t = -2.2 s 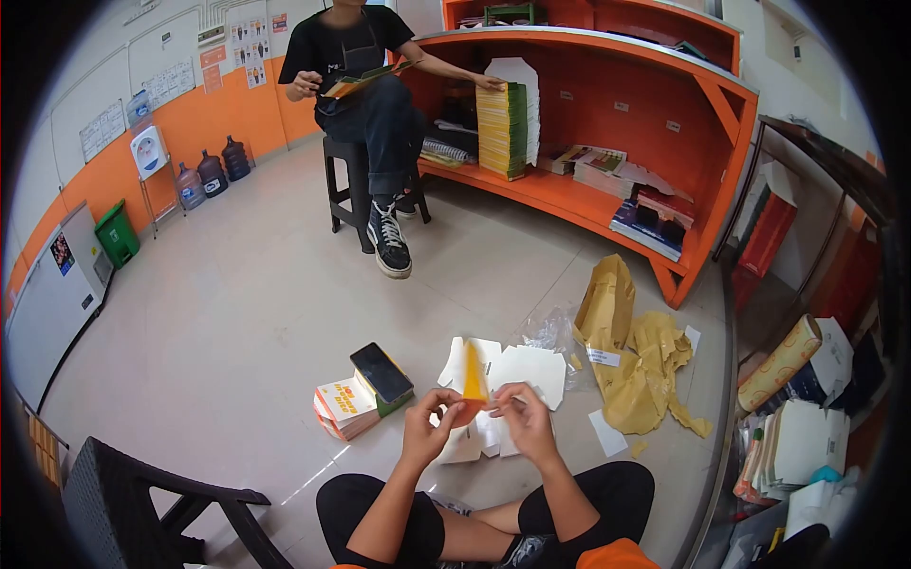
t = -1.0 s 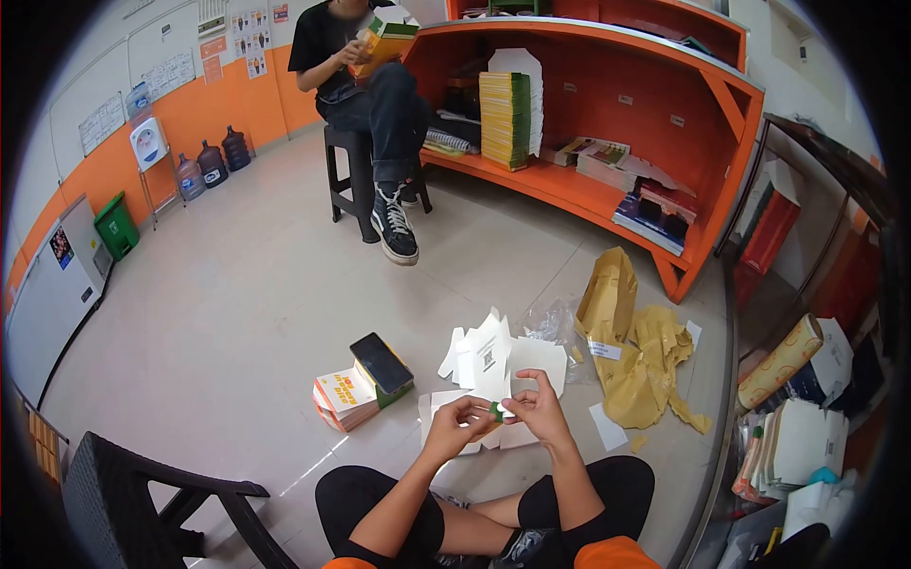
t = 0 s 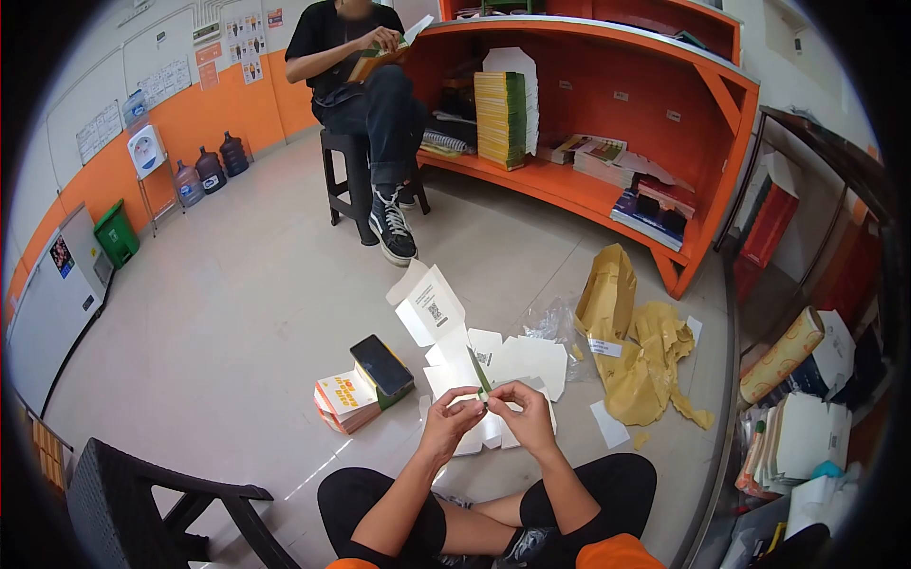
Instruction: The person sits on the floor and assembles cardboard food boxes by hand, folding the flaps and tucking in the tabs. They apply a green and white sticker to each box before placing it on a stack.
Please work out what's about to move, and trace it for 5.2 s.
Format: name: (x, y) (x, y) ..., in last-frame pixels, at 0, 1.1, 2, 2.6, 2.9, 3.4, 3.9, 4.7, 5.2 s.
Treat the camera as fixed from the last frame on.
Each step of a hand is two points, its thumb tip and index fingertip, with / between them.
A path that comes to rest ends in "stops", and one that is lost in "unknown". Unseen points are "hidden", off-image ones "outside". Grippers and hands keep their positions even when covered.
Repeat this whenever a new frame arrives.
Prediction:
white, orange and green cardboard food box: (447, 346) (414, 346) (433, 402) (435, 412) (444, 419) (440, 421) (429, 395) (514, 413) (482, 400)
left hand: (479, 406)/(479, 393) (477, 405)/(473, 389) (445, 387)/(457, 394) (482, 410)/(470, 401) (470, 421)/(467, 398) (469, 410)/(466, 394) (475, 405)/(469, 395) (467, 432)/(483, 430) (490, 436)/(484, 412)
right hand: (489, 403)/(496, 394) (489, 402)/(487, 396) (478, 423)/(479, 411) (493, 399)/(496, 395) (495, 399)/(500, 396) (491, 404)/(495, 401) (488, 408)/(487, 406) (545, 381)/(541, 391) (513, 400)/(520, 403)

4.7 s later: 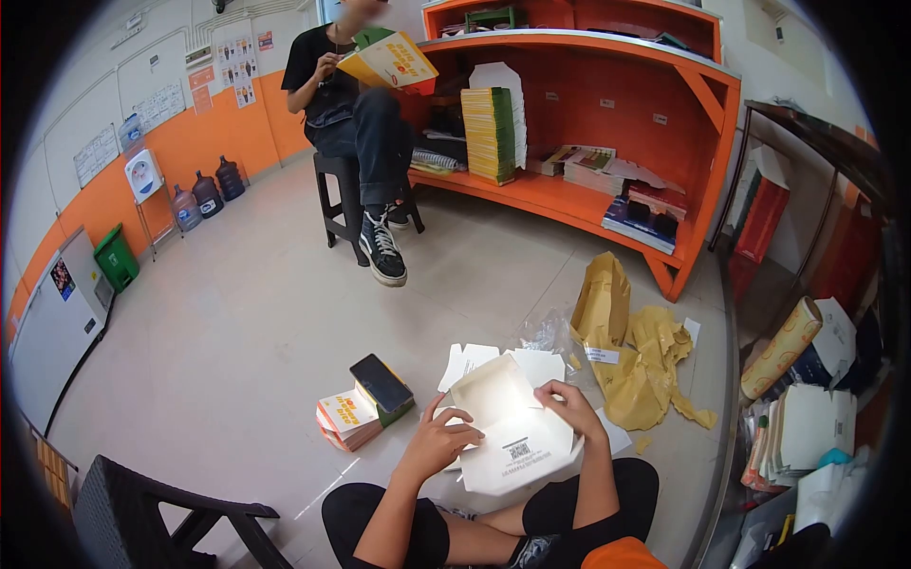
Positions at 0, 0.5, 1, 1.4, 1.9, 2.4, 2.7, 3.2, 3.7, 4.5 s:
white, orange and green cardboard food box: (510, 424) (478, 412) (458, 420) (463, 431) (467, 439) (465, 439) (464, 439) (461, 430) stops
left hand: (464, 444)/(480, 441) (487, 447)/(481, 424) (490, 443)/(485, 440) (486, 431)/(485, 431) (485, 426)/(488, 422) (484, 424)/(485, 418) (485, 425)/(485, 420) (483, 422)/(485, 417) (481, 420)/(483, 415) (478, 419)/(478, 412)
right hand: (538, 391)/(536, 401) (509, 412)/(516, 414) (497, 418)/(503, 417) (502, 421)/(506, 418) (493, 419)/(495, 415) (494, 415)/(497, 412) (492, 415)/(495, 413) (488, 412)/(492, 411) stops

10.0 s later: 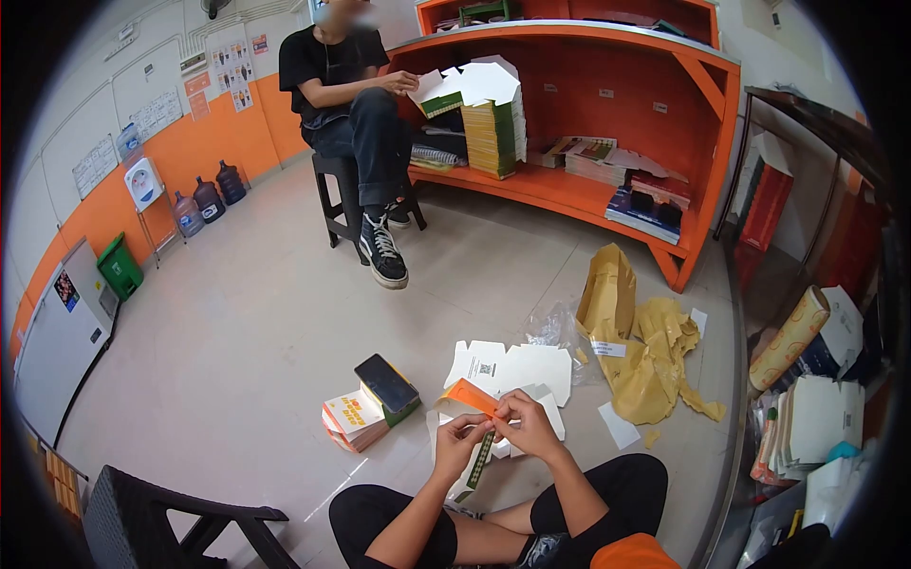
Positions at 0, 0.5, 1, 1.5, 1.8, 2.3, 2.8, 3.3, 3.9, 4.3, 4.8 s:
white, orange and green cardboard food box: (468, 432) (468, 434) (469, 430) (467, 429) (467, 429) (460, 426) (459, 433) (469, 428) (471, 402) (479, 411) (486, 442)
left hand: (490, 424)/(490, 420) (491, 424)/(491, 417) (489, 423)/(486, 415) (489, 420)/(486, 412) (486, 419)/(482, 411) (478, 416)/(476, 406) (429, 398)/(449, 391) (421, 401)/(438, 385) (454, 405)/(450, 392) (449, 402)/(458, 422) (424, 395)/(464, 387)
right hand: (495, 421)/(499, 418) (495, 418)/(499, 416) (490, 417)/(493, 411) (494, 412)/(495, 406) (492, 409)/(493, 405) (487, 414)/(486, 409) (499, 437)/(494, 392) (486, 444)/(480, 414) (493, 406)/(499, 395) (509, 398)/(509, 384) (506, 402)/(505, 386)

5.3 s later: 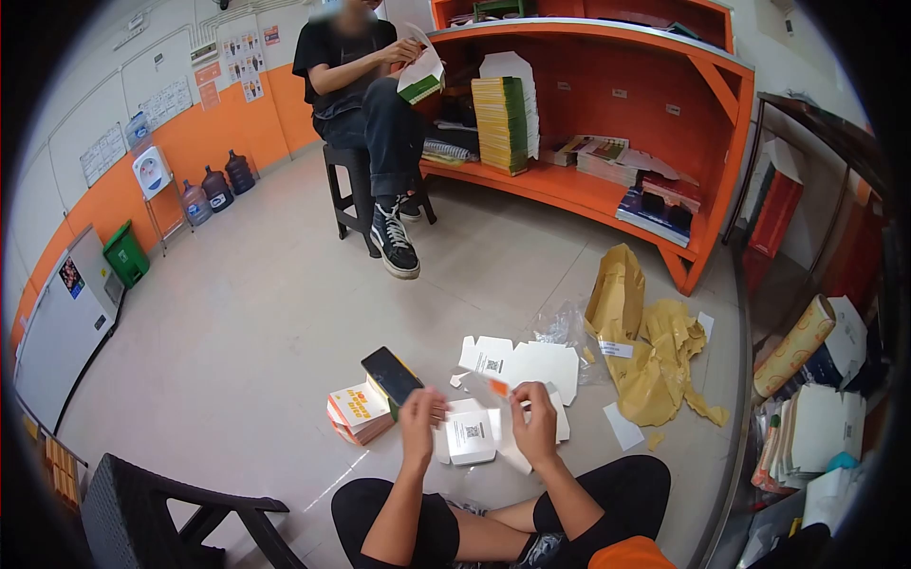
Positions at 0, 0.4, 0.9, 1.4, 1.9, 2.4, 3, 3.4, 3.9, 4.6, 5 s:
white, orange and green cardboard food box: (481, 424) (468, 413) (466, 410) (458, 419) (450, 414) (458, 411) (491, 408) (492, 373) (482, 362) (472, 356) (490, 356)
left hand: (425, 391)/(436, 395) (462, 399)/(467, 393) (484, 413)/(487, 401) (486, 418)/(484, 409) (484, 414)/(480, 400) (485, 415)/(481, 404) (498, 466)/(499, 458) (494, 419)/(488, 416) (492, 419)/(496, 411) stops
right hand: (514, 400)/(519, 397) (487, 417)/(490, 410) (495, 407)/(498, 403) (492, 411)/(496, 410) (493, 411)/(495, 410) (486, 421)/(487, 416) (522, 400)/(524, 398) (507, 407)/(506, 401) (507, 407)/(517, 381) (499, 411)/(513, 397) (501, 410)/(520, 397)

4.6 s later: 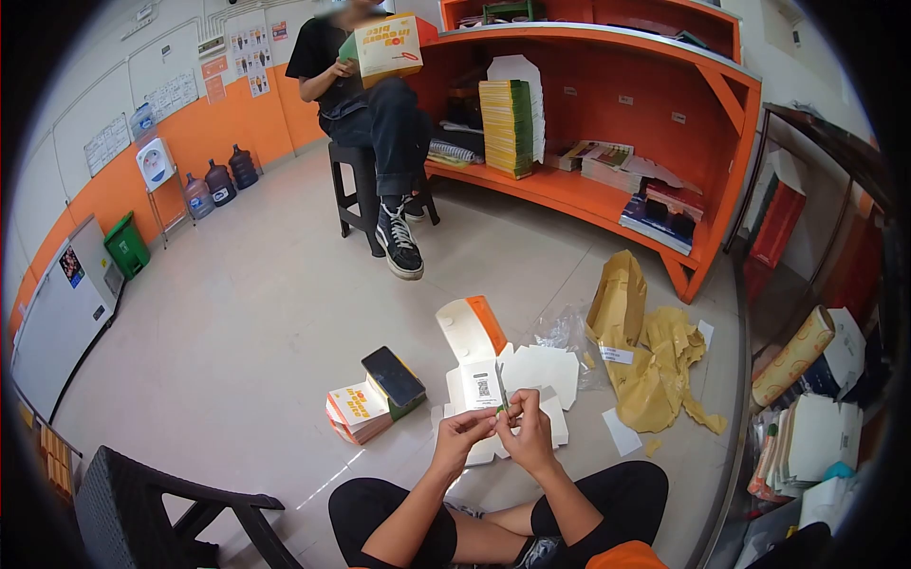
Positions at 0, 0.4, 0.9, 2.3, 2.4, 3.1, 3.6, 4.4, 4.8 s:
white, orange and green cardboard food box: (475, 358) (493, 359) (459, 358) (482, 357) (476, 368) (475, 403) (489, 430) (488, 465) (490, 450)
left hand: (492, 421)/(495, 410) (491, 420)/(494, 409) (491, 422)/(493, 411) (489, 419)/(494, 400) (493, 424)/(498, 401) (452, 400)/(459, 403) (456, 409)/(454, 398) (476, 422)/(465, 416) (477, 412)/(473, 413)
right hand: (501, 414)/(515, 400) (503, 412)/(522, 400) (498, 416)/(516, 397) (502, 411)/(518, 387) (508, 407)/(522, 389) (488, 423)/(497, 392) (515, 419)/(518, 399) (507, 412)/(505, 408) (510, 409)/(510, 410)

